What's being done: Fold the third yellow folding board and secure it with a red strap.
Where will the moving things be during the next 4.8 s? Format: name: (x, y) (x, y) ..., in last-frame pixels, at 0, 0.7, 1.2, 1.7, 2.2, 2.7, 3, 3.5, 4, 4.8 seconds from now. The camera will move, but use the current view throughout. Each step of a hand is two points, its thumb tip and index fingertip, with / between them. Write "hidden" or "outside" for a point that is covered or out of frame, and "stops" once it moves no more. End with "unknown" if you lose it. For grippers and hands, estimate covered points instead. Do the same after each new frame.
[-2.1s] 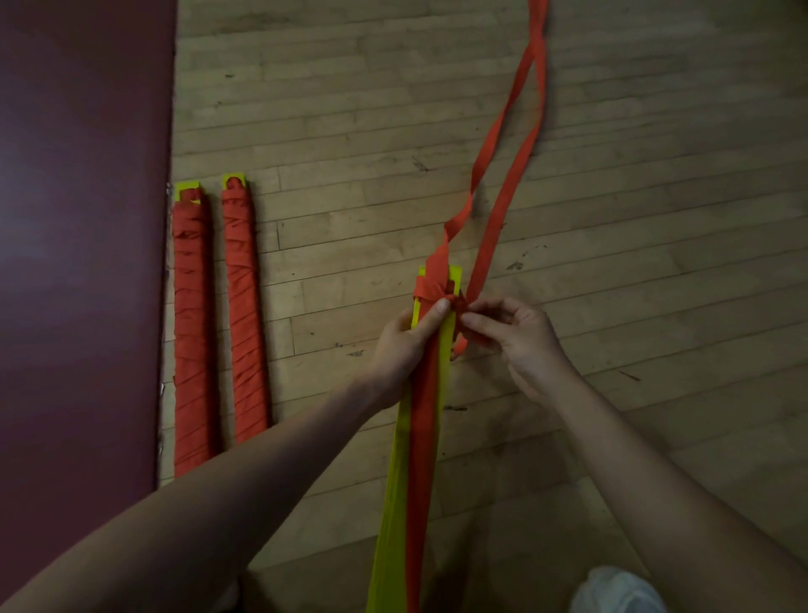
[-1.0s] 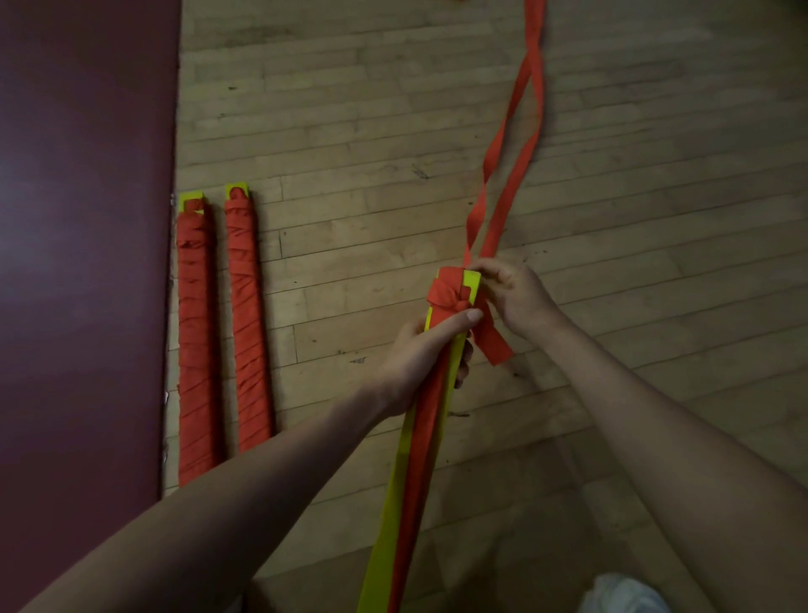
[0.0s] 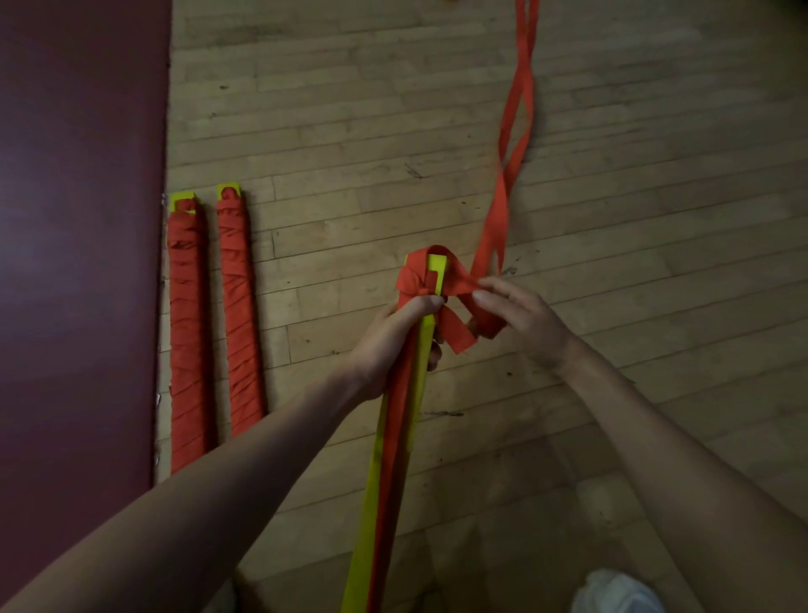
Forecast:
yellow folding board: (399, 411) (416, 417) (401, 422) (394, 421) (402, 442) (426, 422) (436, 416) (436, 409) (397, 346) (372, 384)
long red strap: (492, 246) (488, 240) (515, 247) (519, 245) (508, 246) (507, 251) (508, 246) (525, 241) (540, 316) (488, 349)
left hand: (445, 301)/(444, 326) (474, 321)/(475, 339) (463, 315)/(454, 315) (459, 326)/(449, 311) (467, 321)/(420, 286) (469, 338)/(476, 347) (479, 346)/(485, 352) (495, 332)/(503, 361) (516, 285)/(510, 295) (463, 337)/(440, 328)
right hand: (471, 292)/(459, 299) (485, 308)/(472, 331) (487, 288)/(475, 288) (472, 310)/(479, 317) (432, 287)/(478, 317) (464, 300)/(473, 314) (482, 304)/(484, 314) (494, 344)/(499, 330) (520, 334)/(524, 333) (473, 378)/(478, 381)

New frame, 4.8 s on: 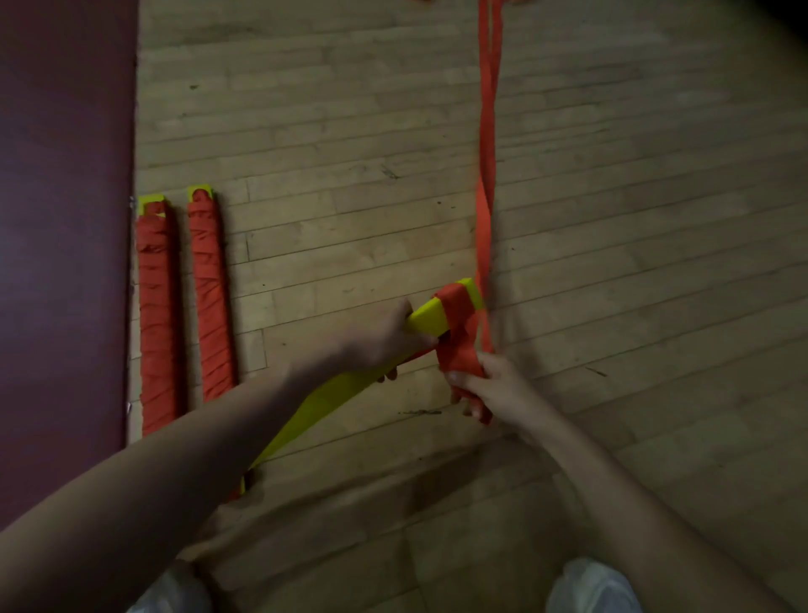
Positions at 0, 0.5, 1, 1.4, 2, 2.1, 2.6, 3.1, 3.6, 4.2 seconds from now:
yellow folding board: (347, 386) (337, 413) (343, 421) (344, 408) (335, 405) (325, 406) (104, 461) hidden hidden hidden
long red strap: (462, 348) (469, 299) (468, 294) (455, 281) (487, 289) (489, 284) (509, 369) outside hidden hidden
left hand: (437, 336)/(415, 327) (420, 372)/(415, 332) (421, 371)/(401, 355) (439, 354)/(428, 380) (418, 349)/(424, 360) (420, 349)/(424, 355) (496, 372)/(505, 304) unknown
right hand: (449, 376)/(453, 379) (442, 327)/(442, 381) (449, 346)/(462, 385) (443, 342)/(445, 369) (440, 369)/(441, 370) (439, 361)/(437, 355) (463, 405)/(490, 432) unknown

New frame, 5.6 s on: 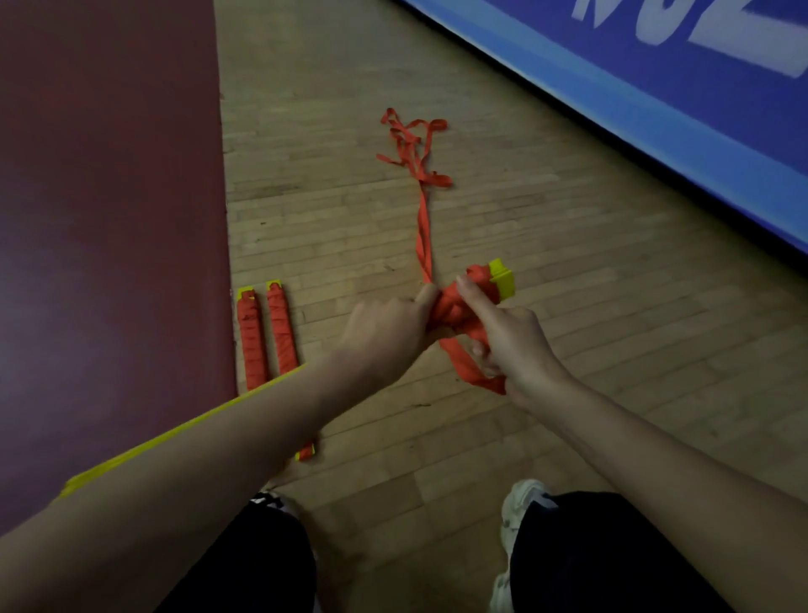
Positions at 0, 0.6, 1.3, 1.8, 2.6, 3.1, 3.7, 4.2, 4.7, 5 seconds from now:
yellow folding board: (303, 373) (337, 381) (340, 366) (331, 356) (376, 344) (363, 354) (370, 349) (356, 345) (367, 348) (353, 342)
long red strap: (470, 369) (474, 365) (491, 346) (488, 325) (485, 357) (487, 349) (487, 353) (480, 339) (486, 337) (487, 351)
left hand: (456, 322)/(433, 292) (441, 297)/(446, 329) (418, 317)/(416, 340) (414, 291)/(408, 315) (465, 313)/(441, 283) (425, 272)/(434, 354) (420, 296)/(418, 358) (418, 292)/(407, 330) (444, 305)/(421, 323) (455, 319)/(415, 320)
right hand: (460, 275)/(464, 337) (481, 269)/(491, 316) (476, 328)/(470, 320) (470, 316)/(481, 332) (468, 268)/(477, 307) (482, 261)/(481, 293) (482, 274)/(464, 303) (467, 313)/(472, 324) (478, 284)/(501, 324) (464, 270)/(475, 320)

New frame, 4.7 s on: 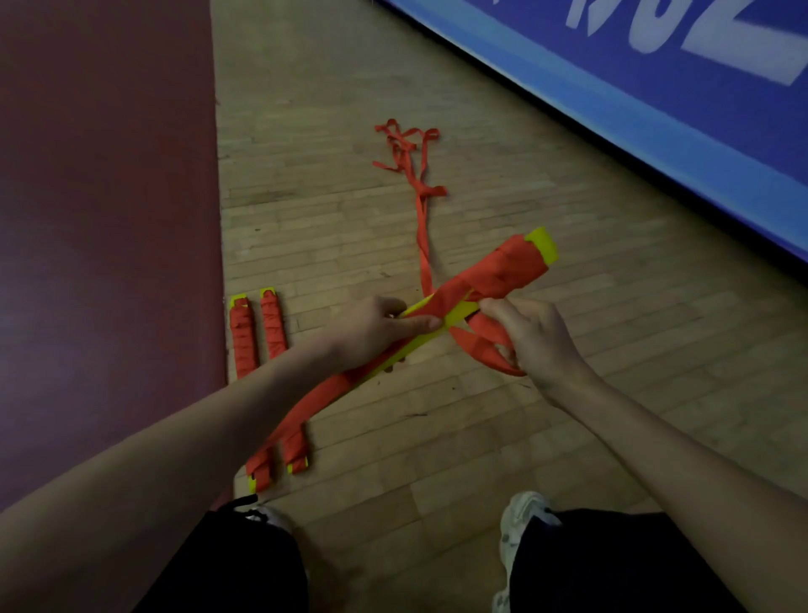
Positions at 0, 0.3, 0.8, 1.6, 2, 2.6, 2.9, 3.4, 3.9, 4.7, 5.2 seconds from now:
yellow folding board: (360, 360) (345, 354) (364, 374) (352, 337) (350, 347) (367, 344) (381, 357) (376, 348) (374, 333) (405, 336) (386, 332)
long red strap: (482, 349) (484, 363) (487, 363) (470, 333) (476, 336) (474, 359) (479, 359) (478, 351) (475, 342) (477, 365) (474, 354)
left hand: (439, 315)/(415, 333) (450, 330)/(409, 330) (430, 308)/(428, 360) (401, 293)/(392, 320) (423, 306)/(406, 327) (453, 328)/(425, 300) (460, 329)/(428, 321) (428, 324)/(417, 360) (420, 300)/(407, 345) (450, 328)/(428, 319) (410, 278)/(420, 352)
right hand: (473, 294)/(498, 335) (459, 279)/(471, 331) (468, 287)/(479, 318) (457, 323)/(456, 328) (461, 308)/(479, 330) (458, 270)/(466, 314) (460, 272)/(468, 304) (471, 266)/(469, 303) (455, 312)/(456, 330) (466, 286)/(475, 326) (469, 271)/(464, 290)

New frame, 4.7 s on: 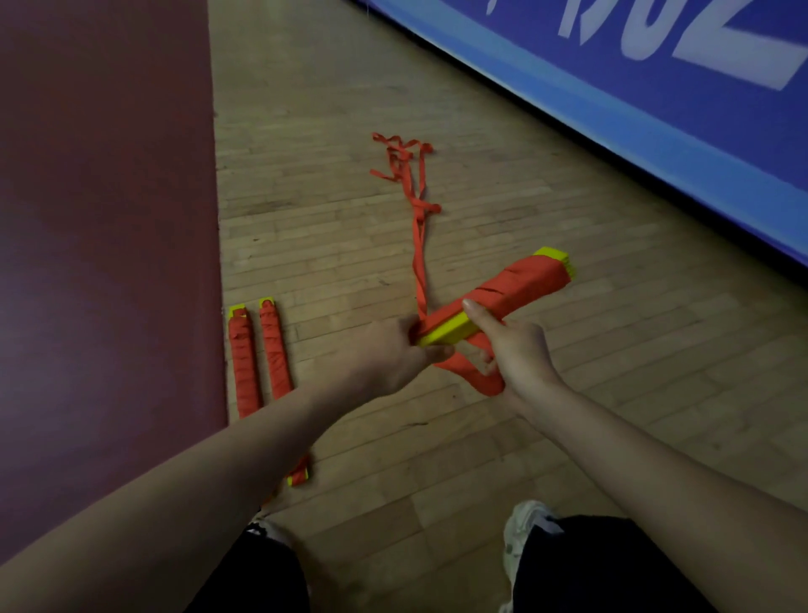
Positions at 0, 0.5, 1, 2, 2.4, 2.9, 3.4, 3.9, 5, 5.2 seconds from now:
yellow folding board: (404, 348) (385, 344) (372, 332) (413, 330) (407, 348) (401, 340) (387, 322) (381, 316) (410, 344) (414, 335)
long red strap: (477, 375) (473, 366) (473, 348) (480, 355) (489, 357) (474, 348) (477, 346) (472, 343) (473, 368) (473, 358)
left hand: (449, 339)/(427, 329) (408, 290)/(420, 364) (396, 295)/(397, 344) (459, 328)/(428, 318) (464, 320)/(430, 329) (434, 339)/(433, 358) (407, 314)/(411, 342) (413, 310)/(409, 323) (430, 294)/(430, 350) (426, 302)/(425, 362)
right hand: (464, 297)/(474, 337) (467, 282)/(463, 301) (460, 326)/(462, 335) (468, 286)/(483, 329) (473, 286)/(483, 307) (476, 280)/(479, 299) (451, 325)/(455, 322) (459, 308)/(464, 325) (467, 283)/(471, 319) (477, 269)/(475, 306)

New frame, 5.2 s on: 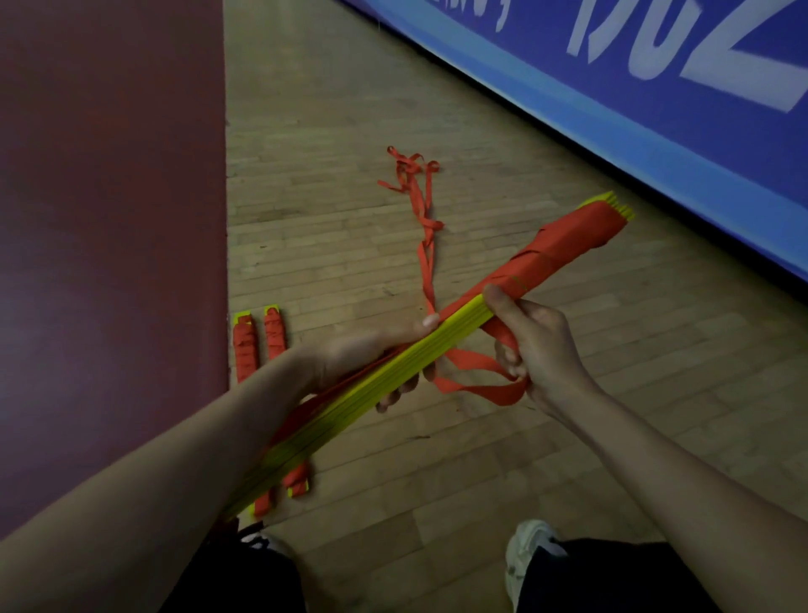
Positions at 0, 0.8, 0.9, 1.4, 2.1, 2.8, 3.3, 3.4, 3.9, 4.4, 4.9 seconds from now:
yellow folding board: (423, 351) (405, 332) (405, 330) (415, 343) (441, 356) (418, 333) (407, 324) (409, 332) (434, 337) (440, 348) (435, 353)
long red strap: (482, 377) (493, 358) (496, 358) (489, 366) (491, 383) (490, 367) (492, 352) (492, 357) (489, 377) (495, 383) (503, 374)
left hand: (435, 318)/(432, 378) (411, 325)/(405, 353) (412, 324)/(407, 349) (439, 343)/(415, 342) (462, 362)/(443, 336) (431, 331)/(424, 363) (433, 309)/(426, 346) (435, 316)/(424, 345) (458, 352)/(434, 336) (473, 365)/(448, 315) (440, 338)/(449, 396)
right hand: (488, 287)/(484, 323) (472, 342)/(469, 344) (470, 342)/(472, 343) (465, 327)/(495, 356) (478, 309)/(488, 344) (486, 304)/(479, 323) (473, 331)/(489, 344) (470, 329)/(489, 346) (480, 305)/(503, 352) (476, 302)/(500, 333) (481, 293)/(489, 316)

